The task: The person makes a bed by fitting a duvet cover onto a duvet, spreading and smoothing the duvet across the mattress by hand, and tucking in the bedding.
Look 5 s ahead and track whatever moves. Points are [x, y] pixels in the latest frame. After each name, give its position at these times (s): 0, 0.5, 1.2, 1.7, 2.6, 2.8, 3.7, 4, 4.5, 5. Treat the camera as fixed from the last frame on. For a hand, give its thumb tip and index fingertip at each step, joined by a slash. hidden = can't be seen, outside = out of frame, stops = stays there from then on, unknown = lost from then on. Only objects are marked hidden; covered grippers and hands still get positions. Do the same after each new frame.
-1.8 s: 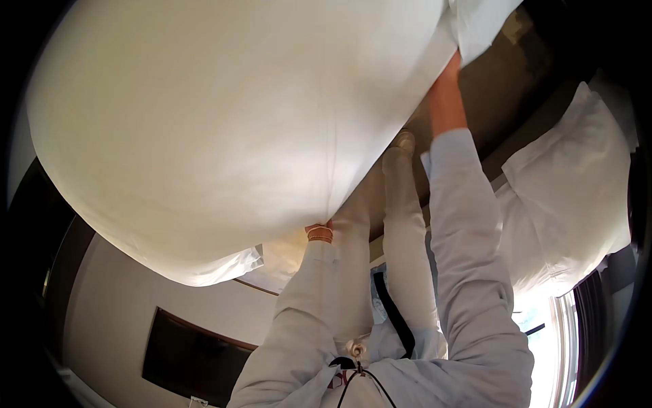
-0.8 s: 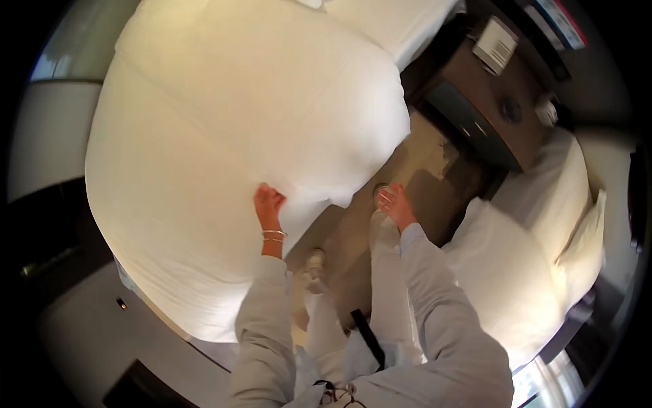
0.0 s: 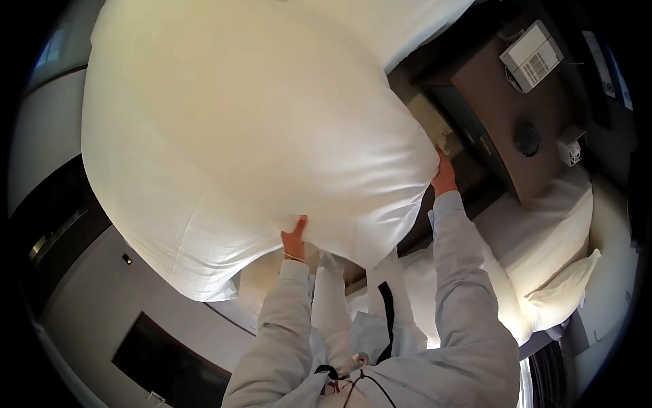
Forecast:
white duvet: [239, 122] [236, 138] [268, 169] [251, 185] [253, 171] [253, 171] [230, 182] [240, 139] stops
left hand: [303, 215]/[302, 213] [313, 268]/[313, 249] [354, 255]/[350, 239] [350, 234]/[347, 222] [320, 205]/[317, 204] [349, 195]/[353, 178] [323, 234]/[325, 232] [314, 243]/[316, 238] [307, 293]/[308, 289] [260, 305]/[266, 302]
right hand: [436, 147]/[428, 144] [361, 196]/[351, 193] [481, 200]/[481, 195] [482, 197]/[481, 190] [418, 166]/[420, 155] [394, 189]/[389, 177] [372, 163]/[368, 155] [408, 178]/[406, 175] [296, 281]/[293, 278] [236, 305]/[239, 302]

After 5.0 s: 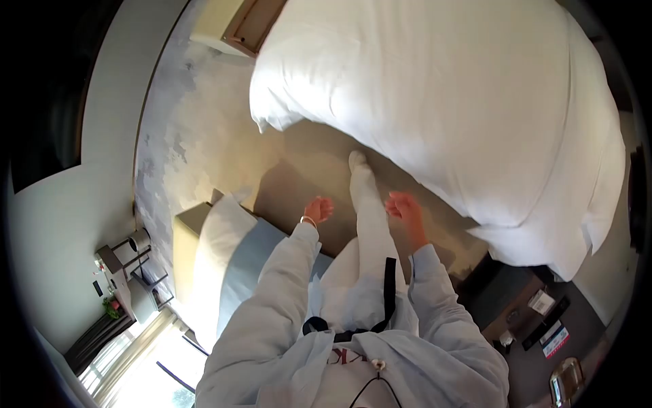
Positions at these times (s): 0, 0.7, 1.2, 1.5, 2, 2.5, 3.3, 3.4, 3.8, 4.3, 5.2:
white duvet: [448, 92] [379, 96] [392, 102] [411, 104] [403, 92] [417, 79] [429, 80] [484, 20] stops
left hand: [319, 195]/[329, 201] [238, 104]/[255, 99] [244, 90]/[255, 93] [246, 138]/[252, 137] [329, 86]/[338, 88] [255, 104]/[255, 105] [226, 89]/[233, 92] [208, 90]/[216, 93] [175, 78]/[182, 77] outside unknown
right hand: [400, 199]/[393, 197] [318, 143]/[315, 142] [316, 125]/[314, 119] [318, 146]/[319, 146] [336, 130]/[345, 122] [474, 145]/[486, 148] [348, 49]/[360, 42] [261, 52]/[265, 43] [192, 26]/[188, 22] outside unknown

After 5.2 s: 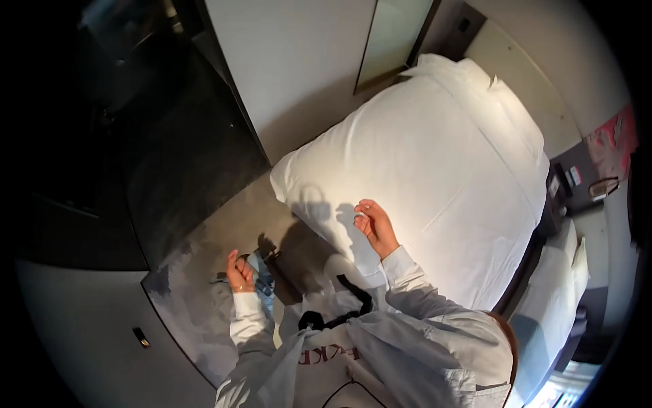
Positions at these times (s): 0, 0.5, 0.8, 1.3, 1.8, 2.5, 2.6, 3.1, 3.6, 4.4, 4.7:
white duvet: [433, 178] [433, 178] [433, 178] [433, 178] [433, 178] [433, 178] [433, 178] [433, 178] [446, 162] [440, 160] [443, 165]
left hand: [233, 262]/[237, 259] [273, 174]/[277, 173] [265, 136]/[267, 137] [298, 111]/[300, 113] [317, 77]/[319, 79] [407, 50]/[408, 52] [409, 55]/[411, 58] [420, 69]/[418, 72] [429, 65]/[427, 70] [423, 68]/[419, 70] [440, 77]/[443, 76]
right hand: [369, 216]/[365, 212] [353, 162]/[353, 159] [337, 135]/[339, 133] [324, 120]/[327, 119] [347, 94]/[349, 93] [444, 76]/[446, 77] [448, 78]/[449, 79] [429, 87]/[426, 92] [421, 84]/[419, 90] [416, 86]/[414, 91] [425, 85]/[425, 90]

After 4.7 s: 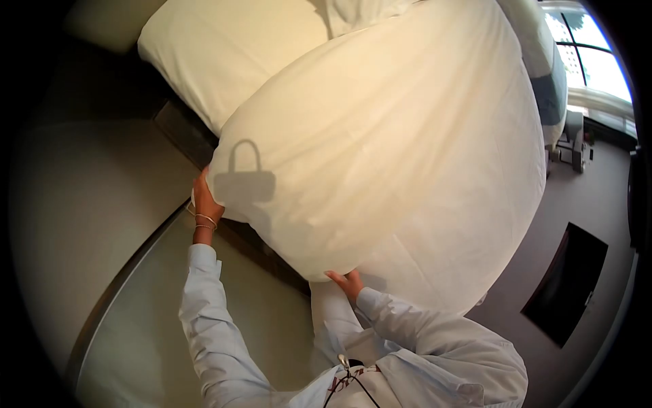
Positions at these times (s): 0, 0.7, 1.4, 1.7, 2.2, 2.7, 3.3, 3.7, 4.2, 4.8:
white duvet: [407, 173] [409, 172] [444, 144] stops
white pillow: [367, 12] [367, 12] [367, 12] [367, 12] [367, 12] [367, 12] outside outside outside outside
left hand: [220, 190]/[206, 176] [194, 208]/[193, 203] [266, 243]/[251, 237] [280, 260]/[282, 254] [312, 241]/[301, 237] outside outside outside outside [256, 15]/[256, 22]
right hand: [327, 276]/[330, 265] [327, 270]/[329, 262] [385, 254]/[380, 250] [403, 259]/[395, 250] [464, 253]/[461, 244] [433, 100]/[440, 78] outside outside outside [436, 46]/[445, 40]

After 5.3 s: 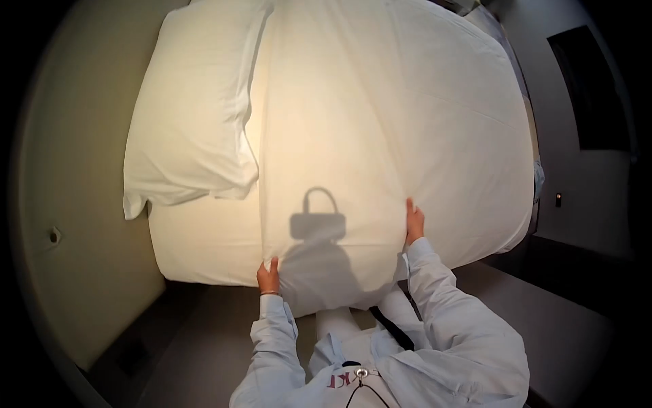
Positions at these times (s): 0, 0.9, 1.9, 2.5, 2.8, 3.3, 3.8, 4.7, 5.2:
white duvet: [392, 138] [384, 205] [381, 209] [392, 169] [394, 135] stops
left hand: [275, 260]/[272, 260] [278, 304]/[275, 297] [269, 295]/[270, 295] [266, 304]/[268, 300] [312, 303]/[307, 293] [376, 257]/[372, 247] [491, 216]/[488, 208] [545, 198]/[542, 192] [555, 207]/[552, 203]
right hand: [408, 204]/[405, 210] [379, 295]/[385, 284] [386, 282]/[393, 279] [449, 267]/[448, 264] [467, 241]/[466, 237] [496, 226]/[495, 223] [526, 256]/[526, 252] [538, 252]/[538, 250] [566, 218]/[565, 216]

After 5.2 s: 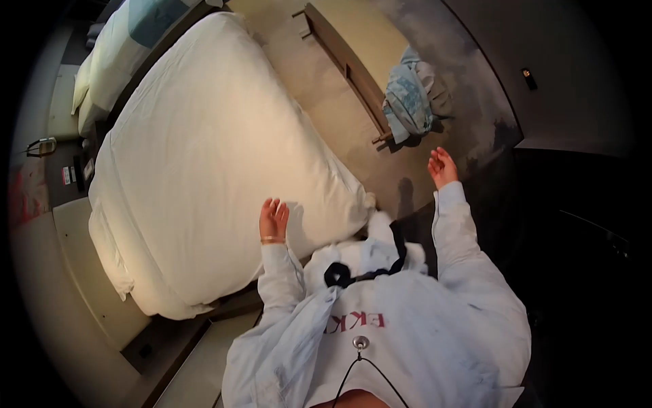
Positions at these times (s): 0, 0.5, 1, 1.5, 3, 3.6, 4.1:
white duvet: [214, 173] [214, 173] [214, 173] [214, 173] [273, 99] [295, 60] [286, 77]
left hand: [272, 205]/[268, 198] [320, 160]/[314, 157] [289, 103]/[289, 101] [237, 91]/[238, 87] [351, 122]/[344, 127] [380, 123]/[370, 125] [393, 164]/[383, 165]
right hand: [439, 156]/[438, 151] [445, 95]/[441, 91] [395, 43]/[393, 37] [278, 18]/[275, 18] [291, 41]/[284, 47] outside/[285, 2] [288, 1]/[286, 6]

